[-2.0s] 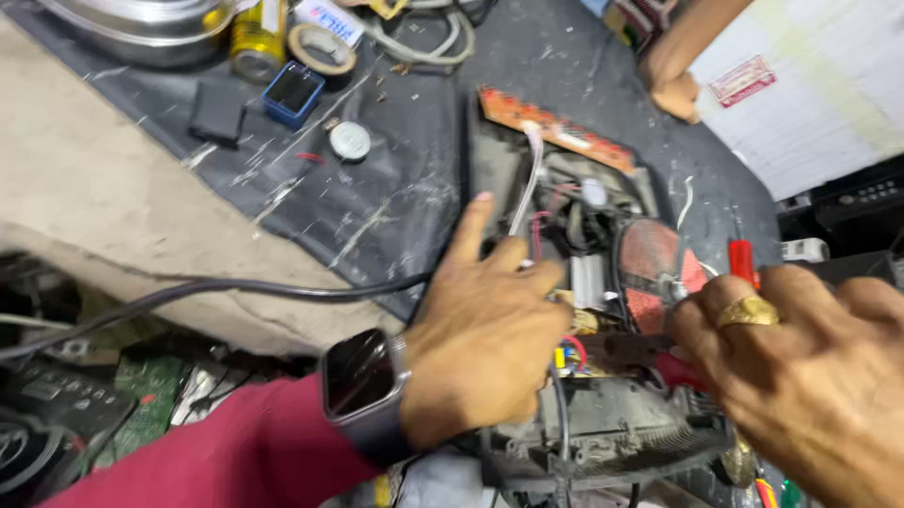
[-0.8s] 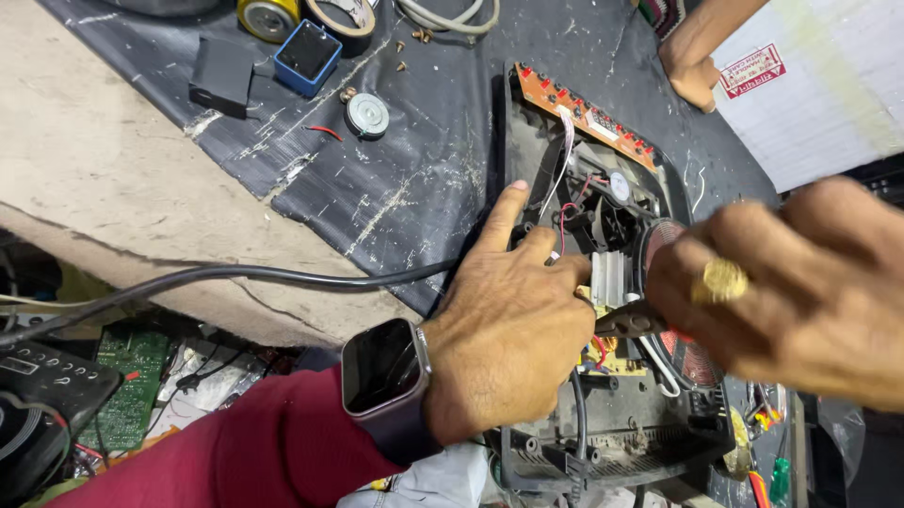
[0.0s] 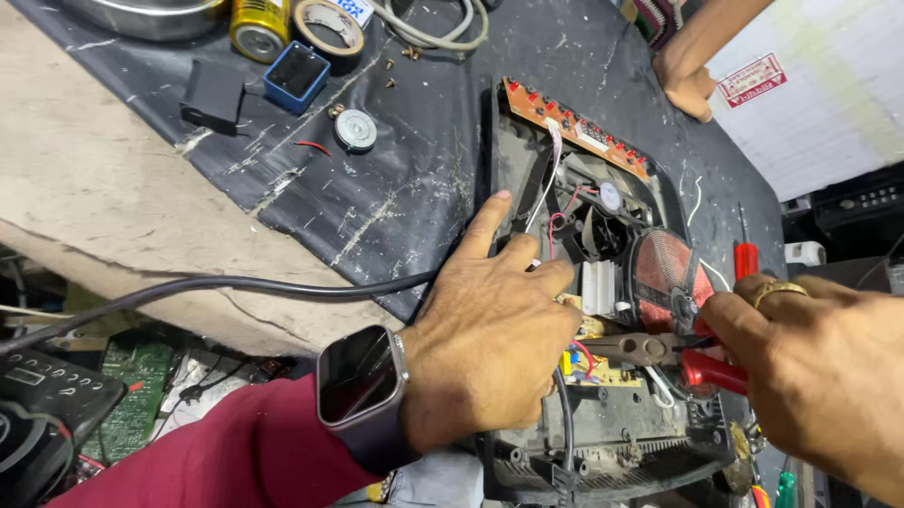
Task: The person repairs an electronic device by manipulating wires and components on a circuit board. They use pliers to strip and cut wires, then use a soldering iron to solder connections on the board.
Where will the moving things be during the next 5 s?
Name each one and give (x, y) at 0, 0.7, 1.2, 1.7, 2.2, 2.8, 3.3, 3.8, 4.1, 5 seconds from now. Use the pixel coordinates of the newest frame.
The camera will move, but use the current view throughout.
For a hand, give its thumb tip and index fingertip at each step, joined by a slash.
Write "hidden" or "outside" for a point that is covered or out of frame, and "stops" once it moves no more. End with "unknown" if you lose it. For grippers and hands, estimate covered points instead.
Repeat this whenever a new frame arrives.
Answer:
red-handled long-nose pliers: (678, 353) (754, 418) (772, 358) (776, 390) (889, 350) (739, 352) (738, 371) stops
yellow and red wire cutters: (759, 491) (759, 491) (759, 491) (759, 491) (759, 491) (759, 491) hidden hidden hidden (780, 483)
thin black wire lead: hidden hidden (632, 322) (620, 323) (602, 324) (599, 338) (617, 363) (602, 372) (608, 364) (612, 312)
left hand: (532, 387)/(556, 337) (531, 378)/(541, 347) (543, 399)/(631, 309) (615, 386)/(611, 374) (591, 327)/(591, 312) (598, 336)/(599, 328) (608, 366)/(607, 350) (598, 372)/(589, 357) (610, 369)/(596, 350) (601, 328)/(579, 322)
right hand: (737, 356)/(717, 309) (758, 438)/(768, 404) (796, 360)/(844, 357) (806, 405)/(859, 396) (843, 377)/(892, 357) (747, 373)/(779, 368) (737, 402)/(738, 386) (620, 380)/(632, 369) (650, 355)/(655, 353) (755, 500)/(769, 495)

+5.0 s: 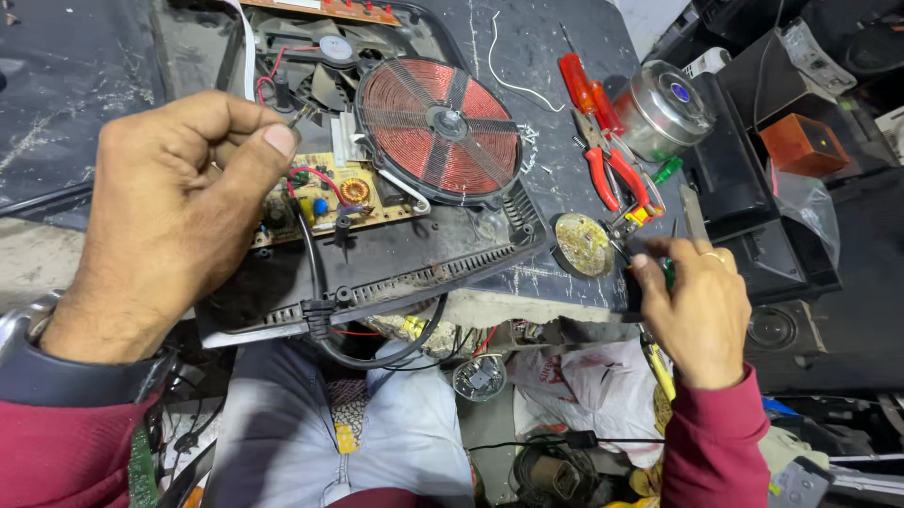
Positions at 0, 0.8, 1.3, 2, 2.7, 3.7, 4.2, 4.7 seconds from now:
yellow and red wire cutters: (630, 226) (757, 252) (645, 244) (398, 227) (409, 218) (419, 223) (412, 223) (442, 213)
thin black wire lead: (297, 120) (279, 162) (276, 185) (275, 193) (265, 198) (311, 196) (321, 196) (326, 197)
left hand: (281, 137)/(283, 149) (266, 181)/(282, 157) (259, 199)/(271, 187) (266, 212)/(266, 191) (263, 217)/(261, 102) (318, 231)/(357, 154) (335, 244)/(377, 157) (339, 241)/(376, 153)
right hand: (636, 259)/(648, 248) (787, 311)/(778, 294) (559, 383)/(538, 379) (381, 337)/(356, 193) (416, 344)/(388, 254) (429, 353)/(361, 246) (404, 354)/(350, 217) (461, 329)/(418, 251)

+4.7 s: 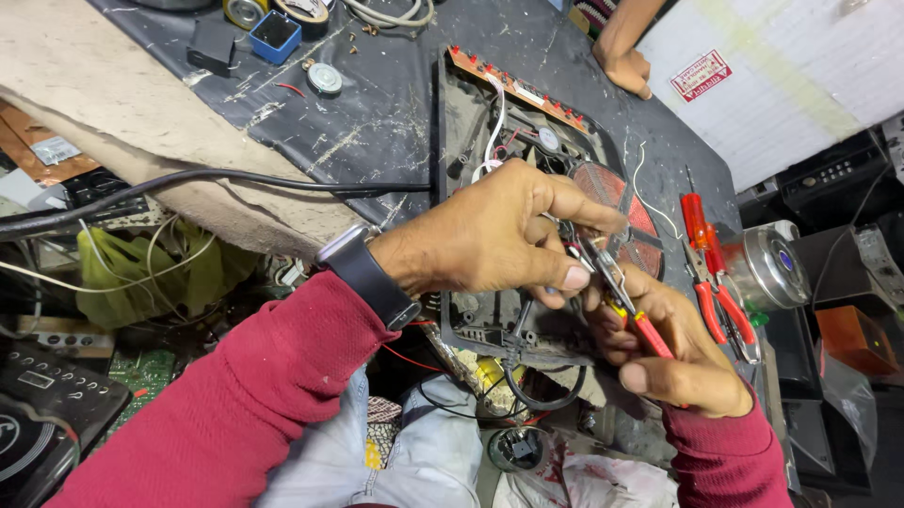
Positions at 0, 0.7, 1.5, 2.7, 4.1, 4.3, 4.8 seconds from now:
yellow and red wire cutters: (613, 282) (739, 393) (800, 342) (594, 281) (579, 287) (586, 279) (625, 268)
thin black wire lead: (571, 243) (528, 133) hidden hidden (558, 223) (565, 216) (581, 207)
left hand: (582, 278)/(616, 225) (513, 146)/(521, 117) (529, 208)/(480, 196) (554, 242)/(550, 197) (556, 230)/(552, 224) (564, 226)/(557, 244) (616, 278)/(539, 240)
right hand: (643, 380)/(591, 306) (729, 470)/(669, 367) (705, 377)/(708, 271) (561, 343)/(560, 283) (546, 334)/(571, 296) (552, 330)/(568, 287) (613, 336)/(594, 285)

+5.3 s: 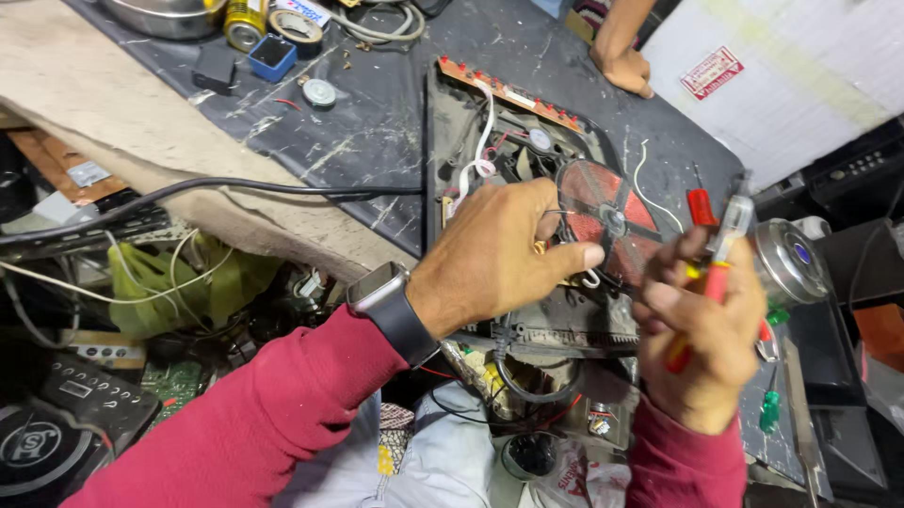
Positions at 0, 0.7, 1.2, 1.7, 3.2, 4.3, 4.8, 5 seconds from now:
yellow and red wire cutters: (720, 251) (770, 368) (757, 365) (814, 389) stops
round tin of solder flux: (698, 359) (698, 359) (698, 359) (698, 359) (601, 296) (597, 296) (766, 372) (720, 379)
thin black wire lead: (554, 212) (566, 227) (551, 221) (554, 215) hidden (573, 260) (549, 220) (540, 205)
left hand: (591, 254)/(535, 244) (561, 228)/(573, 217) (549, 227)/(552, 219) (555, 225)/(557, 216) (571, 269)/(564, 253) (565, 261)/(568, 251) (541, 215)/(534, 210) (531, 207)/(524, 202)
right hand: (667, 294)/(684, 258) (744, 382)/(794, 369) (753, 378)/(788, 361) (794, 360)/(811, 367) (579, 352)/(642, 249) (576, 349)/(641, 254) (737, 389)/(817, 375) (693, 397)/(771, 376)

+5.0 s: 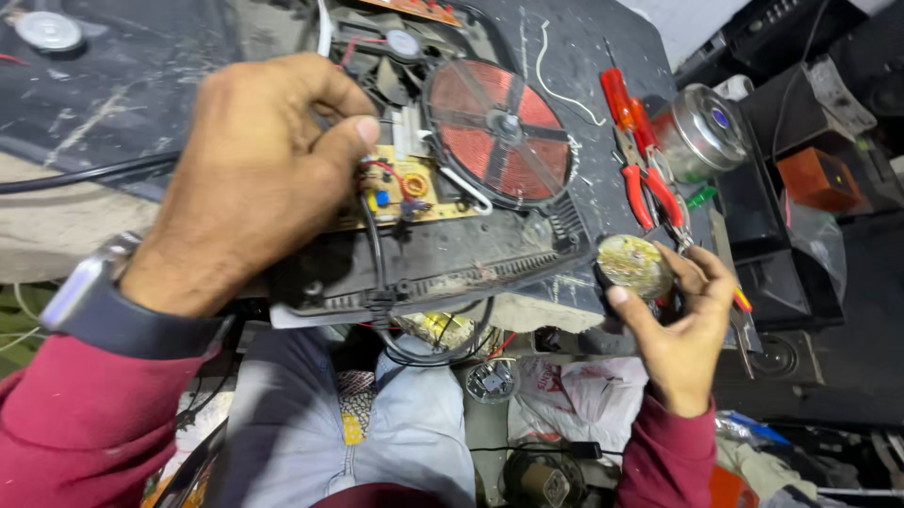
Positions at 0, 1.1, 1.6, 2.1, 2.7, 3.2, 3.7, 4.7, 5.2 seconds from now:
round tin of solder flux: (633, 270) (608, 265) stops
yellow soldering iron: hidden outside (769, 358) (746, 334) (827, 480) (659, 379) (665, 388) stops
thin black wire lead: (376, 120) (370, 141) (363, 139) (368, 146) hidden hidden hidden (360, 149) (347, 165)
left hand: (363, 126)/(356, 121) (359, 140)/(354, 131) (355, 142)/(349, 135) (357, 153)/(352, 145) (383, 144)/(374, 140) unknown
right hand: (617, 292)/(690, 251) (783, 499)/(757, 469) (749, 370)/(752, 363) (731, 342)/(728, 336) (841, 494)/(816, 484) (621, 378)/(621, 358) (555, 425)/(575, 433) (579, 423)/(593, 436) (707, 358)/(695, 370)

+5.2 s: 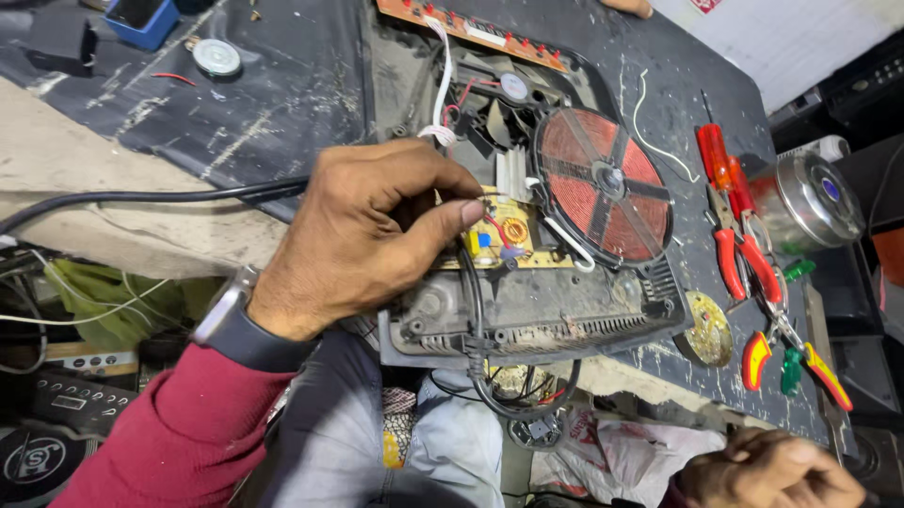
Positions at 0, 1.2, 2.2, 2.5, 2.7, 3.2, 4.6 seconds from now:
thin black wire lead: (483, 199) (479, 198) (483, 172) (487, 172) (487, 170) (475, 173) (490, 194)
red wire with blue connector: (499, 231) (499, 231) (479, 212) (483, 213) (454, 236) (426, 271) (491, 256)
left hand: (474, 209)/(470, 195) (472, 211)/(471, 194) (476, 179)/(475, 163) (479, 184)/(477, 162) (471, 182)/(473, 160) (468, 175)/(459, 159) (476, 193)/(472, 204)
right hand: (795, 447)/(775, 456) (658, 325)/(679, 311) (487, 244)/(487, 178) (507, 239)/(506, 203) (463, 271)/(465, 197) (441, 275)/(470, 259) (512, 229)/(542, 244)

